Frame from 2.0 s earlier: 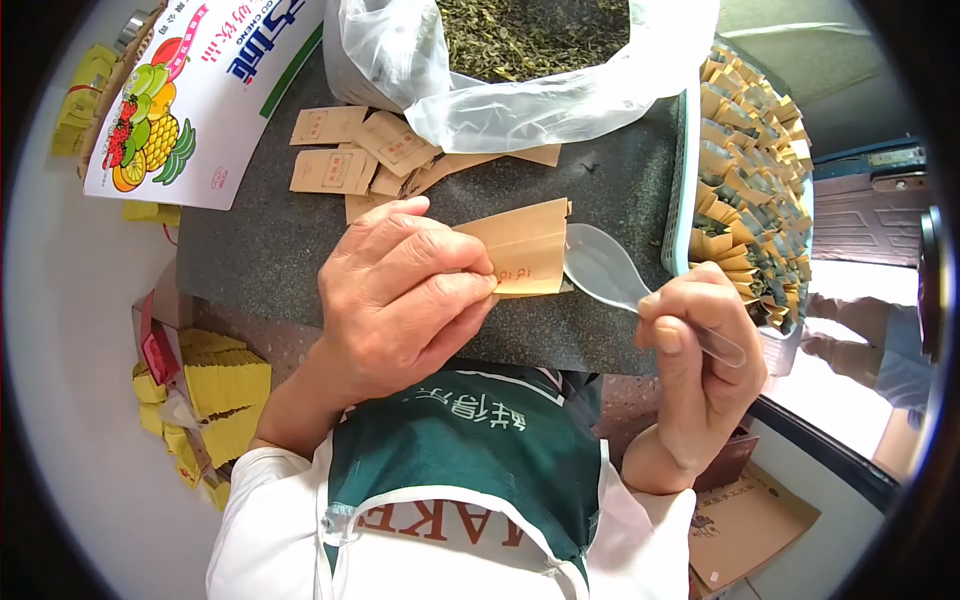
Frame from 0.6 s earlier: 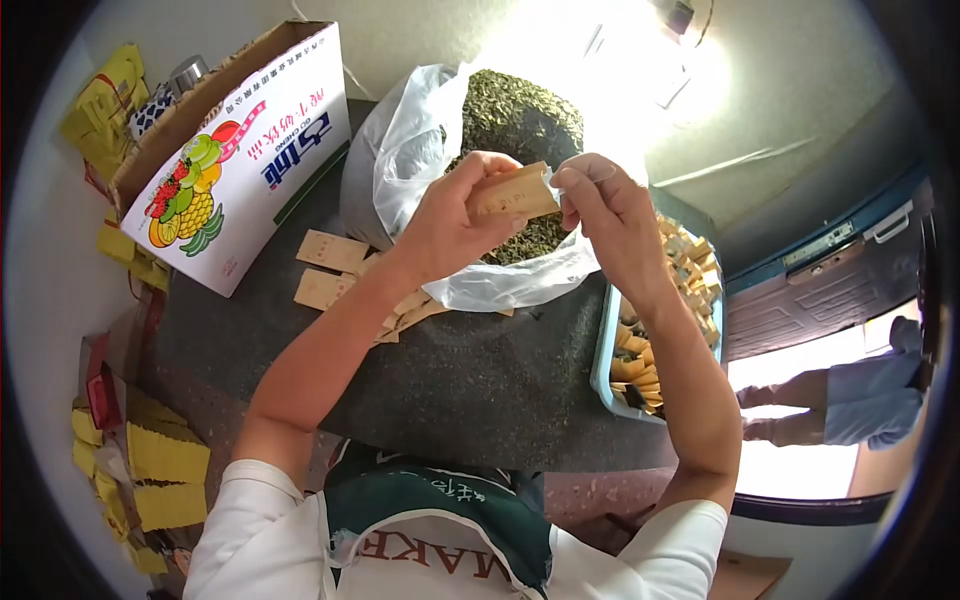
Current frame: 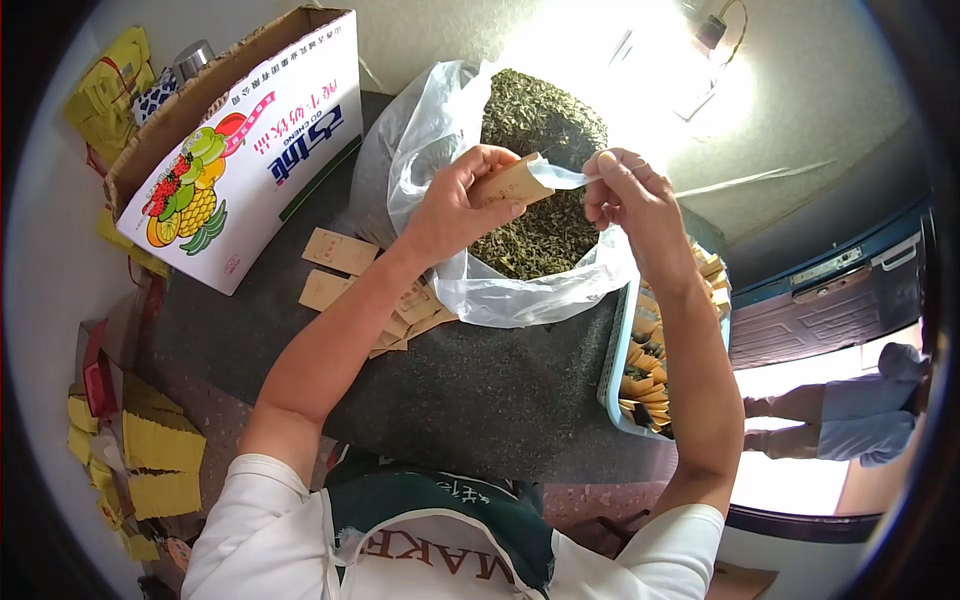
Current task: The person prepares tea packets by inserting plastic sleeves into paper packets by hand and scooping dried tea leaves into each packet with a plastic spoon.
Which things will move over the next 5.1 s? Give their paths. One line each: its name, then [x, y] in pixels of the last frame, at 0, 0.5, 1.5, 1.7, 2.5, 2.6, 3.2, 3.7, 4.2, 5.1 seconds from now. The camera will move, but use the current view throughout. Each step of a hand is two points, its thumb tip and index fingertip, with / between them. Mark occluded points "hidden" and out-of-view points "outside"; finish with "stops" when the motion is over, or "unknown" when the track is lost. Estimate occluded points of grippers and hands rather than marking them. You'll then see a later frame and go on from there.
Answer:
clear plastic spoon: [567, 178] [588, 182] [585, 175] [563, 179] [559, 164] [573, 161] [552, 175] [562, 172] [606, 163] hidden
brown paper tea packet: [511, 184] [510, 189] [516, 186] [519, 191] [514, 184] [514, 184] [516, 187] [515, 186] [513, 177] [647, 477]
left hand: [522, 207]/[518, 166] [517, 211]/[514, 172] [523, 209]/[514, 169] [525, 213]/[519, 172] [521, 207]/[512, 169] [523, 207]/[512, 170] [524, 210]/[516, 174] [524, 208]/[513, 173] [523, 198]/[515, 161] [631, 477]/[639, 467]
right hand: [601, 155]/[586, 175] [613, 162]/[605, 178] [622, 149]/[608, 162] [573, 156]/[566, 167] [565, 150]/[559, 159] [591, 146]/[583, 154] [561, 158]/[553, 163] [585, 159]/[581, 153] [639, 177]/[625, 159] [653, 497]/[662, 497]

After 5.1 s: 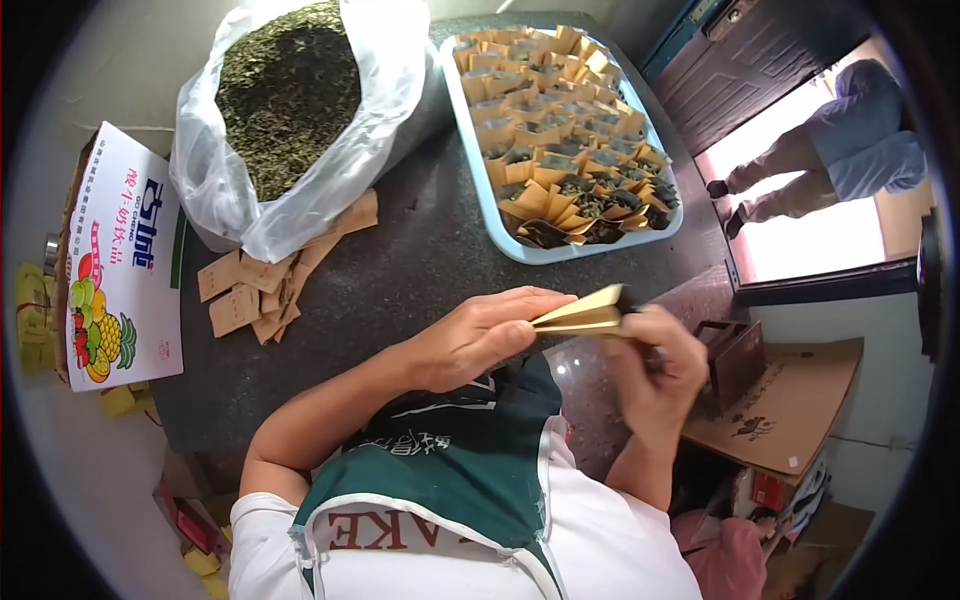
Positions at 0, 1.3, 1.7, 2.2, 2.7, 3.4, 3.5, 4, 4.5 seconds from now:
clear plastic spoon: hidden hidden [593, 323] [543, 347] [479, 376] [463, 355] [462, 352] [454, 342] [434, 337]
brown paper tea packet: [578, 313] [622, 224] [605, 229] hidden hidden hidden hidden hidden hidden
brown paper tea packet: hidden hidden hidden hidden hidden [376, 291] [383, 285] [395, 281] [376, 290]
left hand: [531, 328]/[570, 302] [611, 312]/[632, 254] [581, 361]/[607, 327] [538, 364]/[552, 341] [361, 253]/[348, 219] [351, 316]/[343, 311] [368, 314]/[359, 299] [394, 324]/[398, 282] [358, 305]/[351, 291]
right hand: [610, 336]/[618, 332] [643, 254]/[642, 238] [625, 246]/[624, 228] [614, 262]/[619, 215] [453, 313]/[446, 325] [449, 280]/[447, 268] [416, 303]/[413, 276] [414, 295]/[404, 283] [459, 276]/[431, 288]

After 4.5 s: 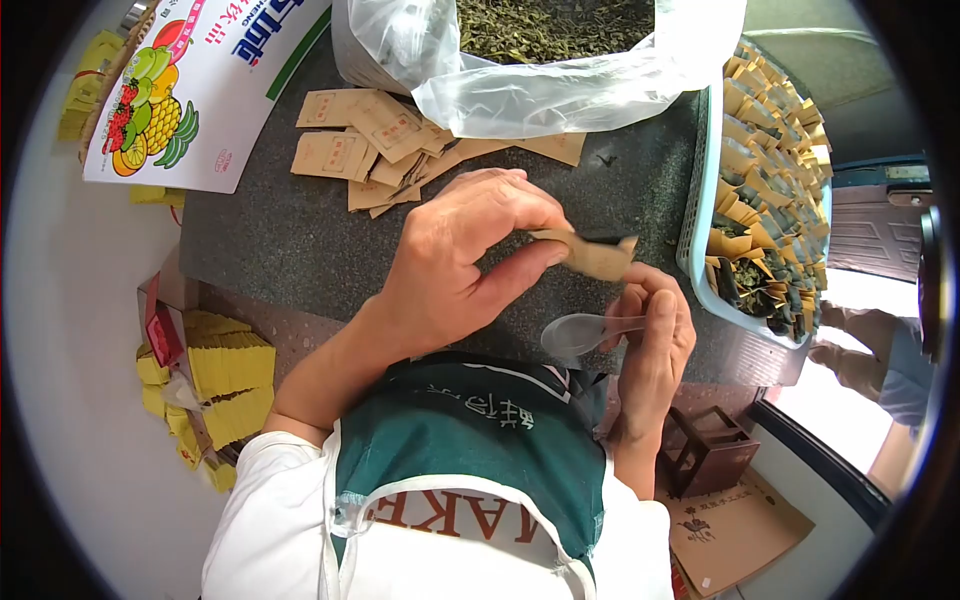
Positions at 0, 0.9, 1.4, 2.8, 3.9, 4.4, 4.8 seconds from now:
clear plastic spoon: [593, 330] [677, 321] [658, 323] outside outside outside outside
brown paper tea packet: [585, 252] [556, 242] [587, 296] outside outside outside outside
left hand: [546, 252]/[560, 237] [525, 253]/[531, 230] [550, 271]/[573, 243] outside outside outside outside
right hand: [664, 289]/[615, 274] [744, 332]/[713, 320] [670, 337]/[675, 323] outside outside outside outside

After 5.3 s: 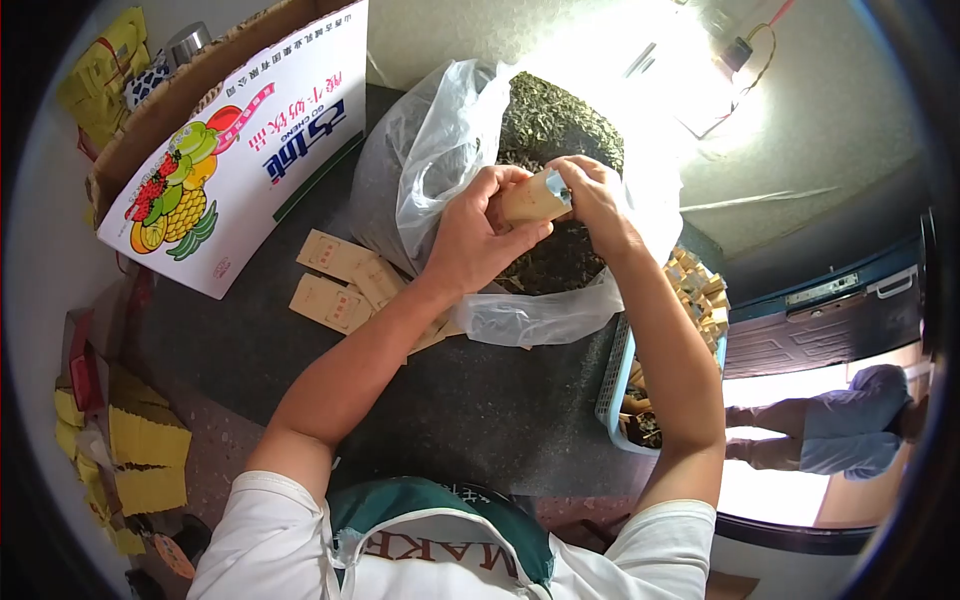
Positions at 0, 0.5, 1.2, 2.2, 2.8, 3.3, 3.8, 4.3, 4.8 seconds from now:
clear plastic spoon: [609, 183] [607, 186] [607, 168] [620, 205] [612, 204] [675, 184] hidden hidden hidden
brown paper tea packet: [533, 199] [534, 198] [537, 200] [554, 196] [565, 199] [563, 189] [625, 476] [674, 484] [648, 437]
left hand: [546, 228]/[530, 181] [549, 225]/[533, 183] [552, 227]/[532, 190] [576, 228]/[560, 179] [595, 230]/[576, 182] [598, 234]/[587, 185] [629, 503]/[666, 454] [598, 470]/[636, 450] [607, 461]/[643, 441]
right hand: [560, 162]/[545, 169] [641, 168]/[623, 177] [643, 157]/[630, 153] [655, 195]/[650, 201] [625, 199]/[621, 193] [721, 193]/[703, 173] [638, 495]/[654, 495] [671, 506]/[682, 507] [650, 458]/[656, 452]

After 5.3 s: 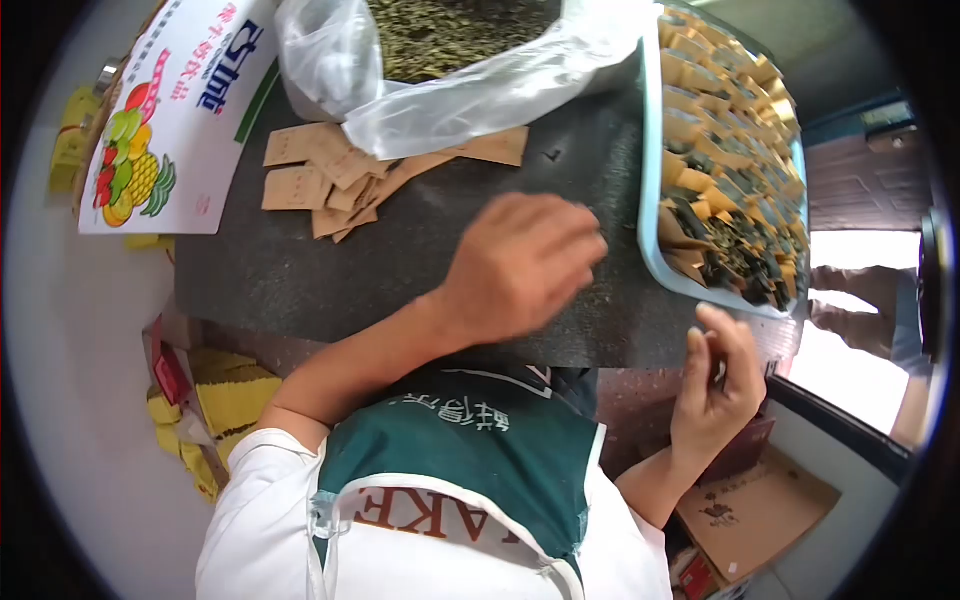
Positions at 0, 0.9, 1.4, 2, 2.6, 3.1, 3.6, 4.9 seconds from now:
clear plastic spoon: hidden [584, 366] [589, 322] [577, 260] [545, 251] outside outside outside
brown paper tea packet: [494, 147] [546, 192] [502, 215] [476, 232] [463, 235] [468, 23] outside outside
left hand: [579, 289]/[603, 257] [512, 206]/[529, 183] [451, 238]/[452, 228] [435, 256]/[422, 261] [460, 273]/[462, 175] [461, 52]/outside [424, 3]/outside [429, 7]/outside
right hand: [688, 330]/[700, 308] [588, 296]/[581, 282] [698, 314]/[645, 317] [648, 272]/[640, 272] [612, 248]/[579, 247] outside outside outside

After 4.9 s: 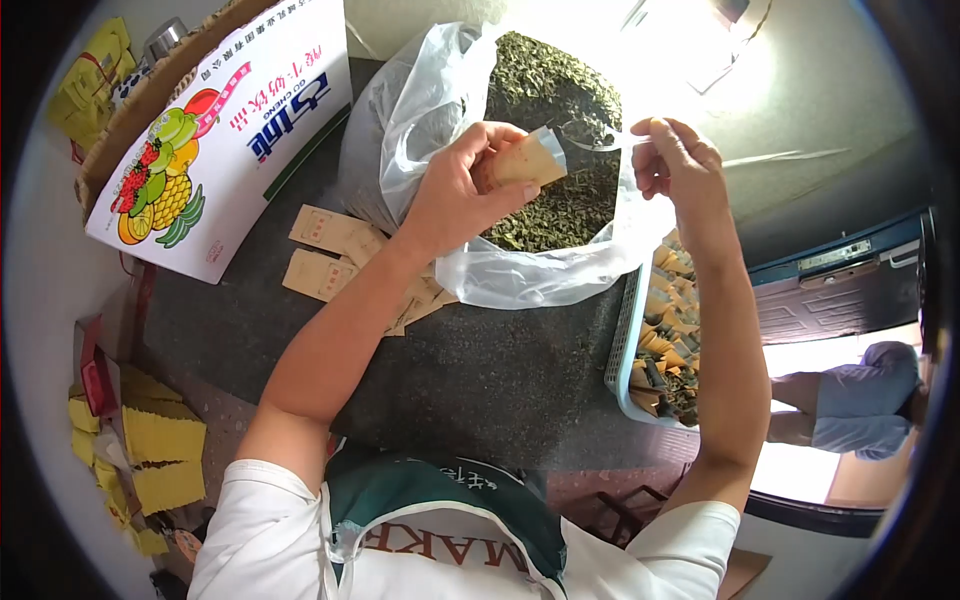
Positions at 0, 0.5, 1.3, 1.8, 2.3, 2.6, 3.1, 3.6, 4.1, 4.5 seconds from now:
clear plastic spoon: [603, 139] [572, 150] [569, 140] [598, 151] [577, 146] [596, 118] [600, 127] [603, 133] [555, 149] [577, 126]
right hand: [655, 121]/[632, 131] [594, 140]/[578, 135] [580, 124]/[569, 136] [642, 124]/[623, 140] [598, 130]/[587, 137] [638, 129]/[625, 115] [553, 163]/[546, 165] [655, 116]/[635, 126] [577, 142]/[564, 144] [618, 139]/[599, 122]

